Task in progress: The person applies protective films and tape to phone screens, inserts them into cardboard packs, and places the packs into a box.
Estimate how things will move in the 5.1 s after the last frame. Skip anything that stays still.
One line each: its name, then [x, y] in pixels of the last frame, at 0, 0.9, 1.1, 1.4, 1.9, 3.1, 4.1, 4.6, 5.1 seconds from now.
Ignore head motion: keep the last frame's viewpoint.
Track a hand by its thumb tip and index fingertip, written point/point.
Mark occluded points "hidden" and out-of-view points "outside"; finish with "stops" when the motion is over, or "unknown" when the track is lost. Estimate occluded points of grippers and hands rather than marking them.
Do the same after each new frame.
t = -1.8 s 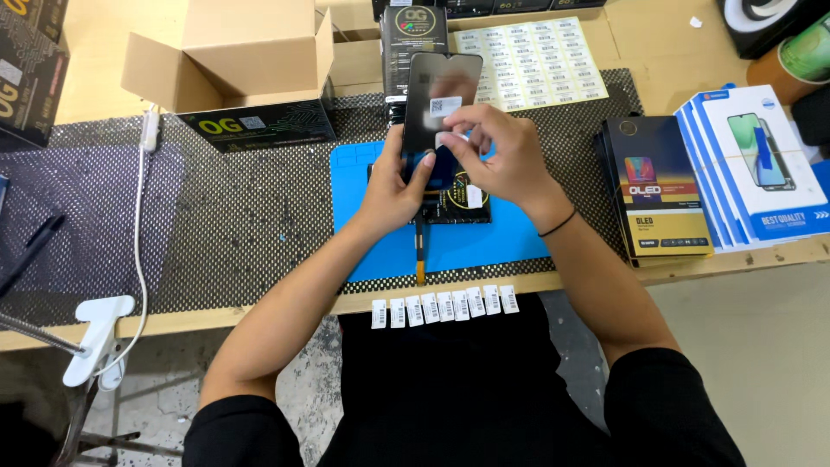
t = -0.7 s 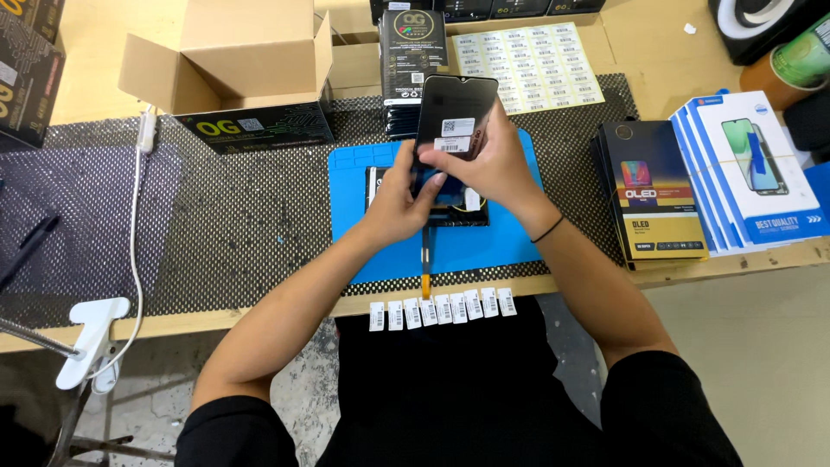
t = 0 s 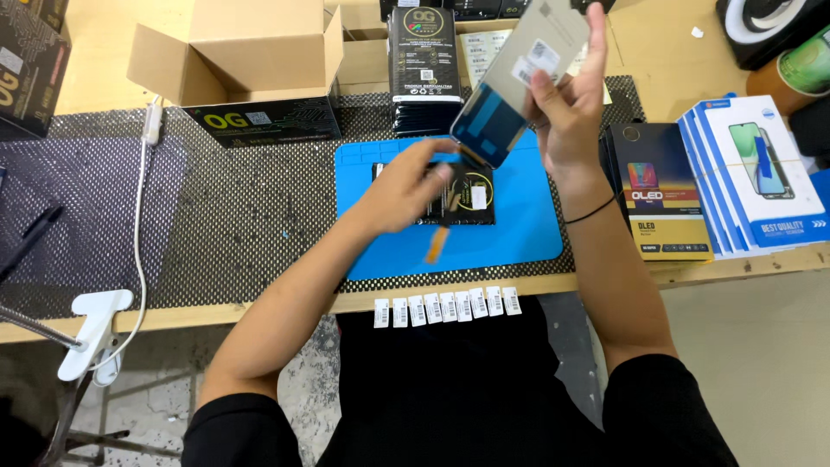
phone screen with orange flex cable: [521, 75] [549, 63] [549, 65] [520, 78] [456, 104] hidden hidden hidden hidden
black OG cardboard pack with white label: [441, 196] [424, 141] [422, 143] [424, 143] [411, 133] [228, 64] [287, 95] [295, 98] [254, 101]
small white barcode sticker: [525, 70] [559, 54] [557, 64] [513, 90] hidden hidden hidden hidden hidden
left hand: [447, 167]/[455, 146] [459, 170]/[419, 101] [457, 170]/[415, 107] [459, 168]/[418, 108] [440, 155]/[408, 102] [209, 71]/[219, 51] [278, 92]/[279, 95] [277, 82]/[285, 85] [421, 161]/[416, 168]
right hand: [537, 72]/[601, 15] [571, 59]/[642, 38] [572, 59]/[644, 37] [532, 81]/[595, 50] [442, 142]/[470, 100] [484, 115]/[472, 100] [475, 117]/[454, 119] [459, 127]/[446, 132] [428, 161]/[425, 168]

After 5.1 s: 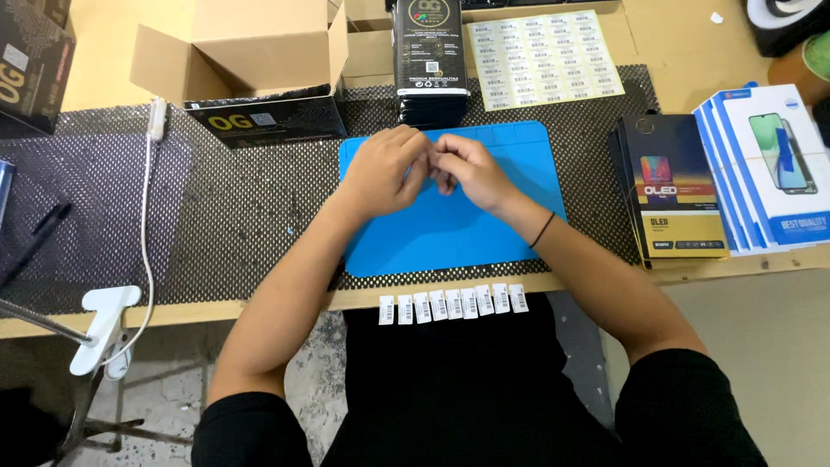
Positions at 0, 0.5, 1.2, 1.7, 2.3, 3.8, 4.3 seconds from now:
black OG cardboard pack: [429, 42] [427, 42] [411, 77] [473, 104] [436, 119] [427, 151] [417, 183]
black phone screen: hidden hidden hidden hidden hidden [575, 73] [499, 137]
clear protective film with OG print: hidden hidden hidden hidden hidden [575, 73] [499, 137]
left hand: [426, 158]/[422, 165] [416, 138]/[424, 90] [405, 116]/[417, 112] [415, 145]/[440, 145] [450, 166]/[406, 76] [437, 201]/[449, 122] [444, 179]/[455, 123]
right hand: [435, 157]/[431, 164] [432, 154]/[429, 160] [473, 110]/[466, 112] [521, 83]/[541, 53] [463, 138]/[477, 110] [665, 40]/[631, 31] [525, 68]/[519, 84]

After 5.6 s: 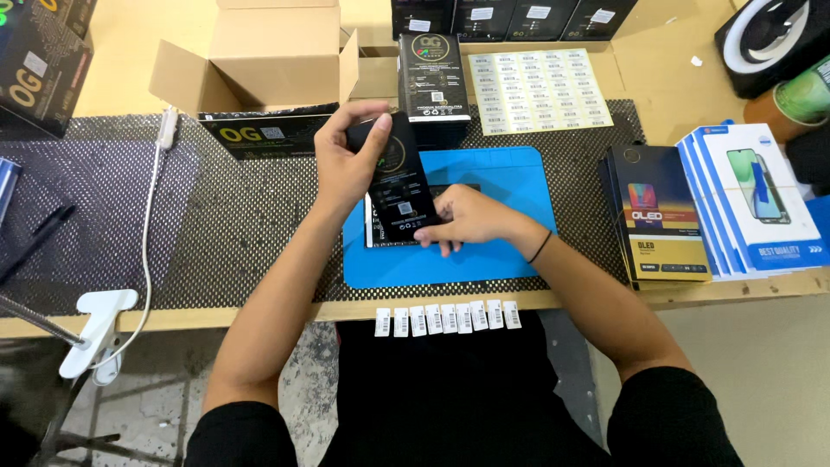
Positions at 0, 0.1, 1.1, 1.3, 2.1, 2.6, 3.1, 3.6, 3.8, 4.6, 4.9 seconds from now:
black phone screen: [394, 175] [394, 178] [393, 178] [399, 162] [439, 97] [440, 110] [431, 113] [431, 118] [433, 115] [432, 112] [432, 107]
clear protective film with OG print: [394, 175] [394, 178] [393, 178] [399, 166] [439, 153] [448, 204] [450, 225] [452, 233] [450, 229] [386, 156] [379, 167]
left hand: [394, 117]/[388, 103] [399, 119]/[393, 109] [383, 114]/[380, 115] [402, 131]/[395, 132] [465, 210]/[464, 210] [495, 249]/[493, 253] [504, 267]/[504, 276] [501, 274]/[499, 287] [496, 265]/[492, 279] [355, 164]/[347, 164] [353, 187]/[341, 186]
right hand: [420, 239]/[421, 246] [419, 244]/[422, 251] [418, 236]/[422, 246] [415, 224]/[423, 234] [430, 174]/[434, 178] [437, 184]/[446, 188] [428, 189]/[438, 196] [435, 194]/[434, 195] [435, 188]/[436, 190] [431, 191]/[443, 195] [431, 186]/[440, 188]

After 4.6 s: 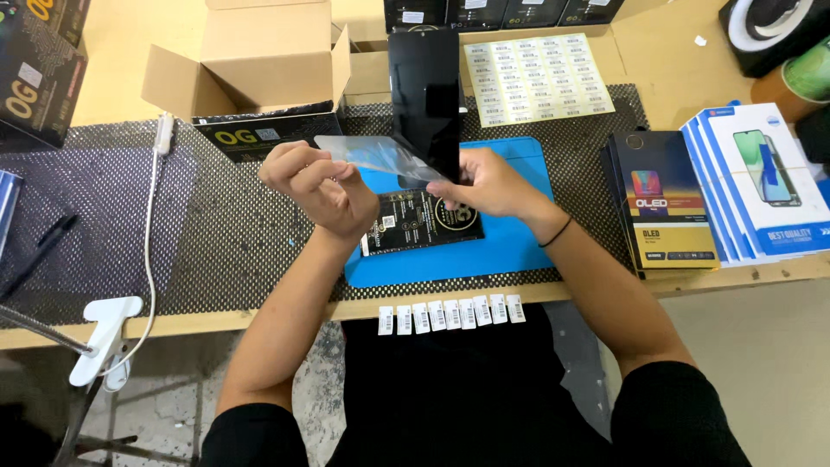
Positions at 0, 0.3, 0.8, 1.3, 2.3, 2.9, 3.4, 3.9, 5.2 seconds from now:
black phone screen: [425, 108] [425, 102] [427, 94] [427, 99] [416, 106] [424, 96] [443, 77] [444, 76] [460, 87]
clear protective film with OG print: [379, 156] [371, 167] [380, 177] [434, 212] [448, 219] [414, 163] [466, 149] [450, 176] [453, 183]
left hand: [347, 165]/[340, 165] [346, 189]/[334, 188] [363, 204]/[349, 205] [474, 250]/[463, 257] [504, 254]/[502, 262] [432, 183]/[427, 188] [434, 155]/[366, 101] [442, 160]/[439, 144] [431, 166]/[431, 169]
right hand: [428, 188]/[441, 192] [427, 183]/[437, 184] [430, 174]/[437, 173] [427, 185]/[430, 164] [422, 183]/[423, 169] [426, 173]/[427, 162] [426, 142]/[438, 147] [438, 162]/[441, 153] [450, 160]/[455, 170]

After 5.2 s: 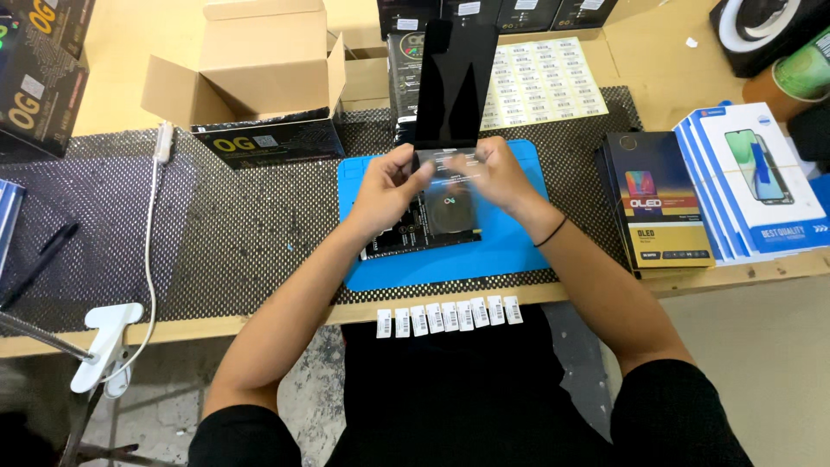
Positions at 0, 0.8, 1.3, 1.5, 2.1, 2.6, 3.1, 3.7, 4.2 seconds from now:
black phone screen: [454, 91] [429, 99] [428, 107] [425, 105] [424, 108] stops
clear protective film with OG print: [449, 185] [442, 191] [439, 197] [438, 197] [427, 202] stops
left hand: [426, 169]/[427, 172] [440, 169]/[429, 144] [444, 172]/[431, 145] [445, 175]/[433, 147] [437, 175]/[428, 149] [442, 177]/[432, 150] stops
right hand: [446, 162]/[451, 173] [442, 167]/[462, 178] [434, 167]/[455, 176] [432, 174]/[459, 182] [435, 178]/[459, 185] [429, 175]/[457, 184] [429, 176]/[457, 184] [431, 173]/[458, 182] [431, 170]/[460, 183]

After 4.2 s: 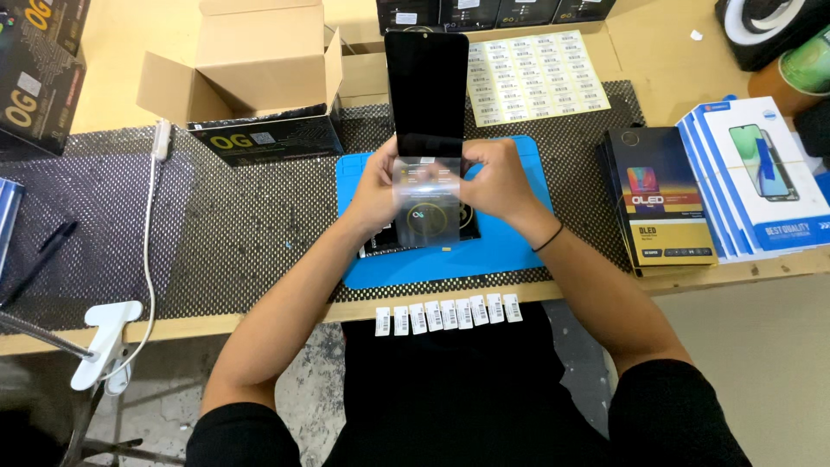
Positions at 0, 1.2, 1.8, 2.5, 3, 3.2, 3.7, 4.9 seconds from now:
black phone screen: [428, 105] [445, 108] [451, 114] [464, 133] [461, 130] [456, 124] [453, 121] [469, 137]
clear protective film with OG print: [427, 200] [444, 175] [452, 124] [464, 133] [461, 133] [458, 135] [462, 139] [469, 137]
left hand: [444, 177]/[430, 151] [444, 173]/[443, 146] [442, 177]/[446, 151] [449, 190]/[449, 148] [445, 182]/[438, 157] [443, 176]/[437, 154] [444, 175]/[437, 147] [456, 190]/[454, 157]
right hand: [429, 166]/[458, 180] [435, 156]/[464, 184] [447, 138]/[461, 185] [518, 80]/[515, 66] [496, 95]/[495, 95] [500, 104]/[498, 102] [514, 102]/[515, 98] [521, 78]/[521, 73]

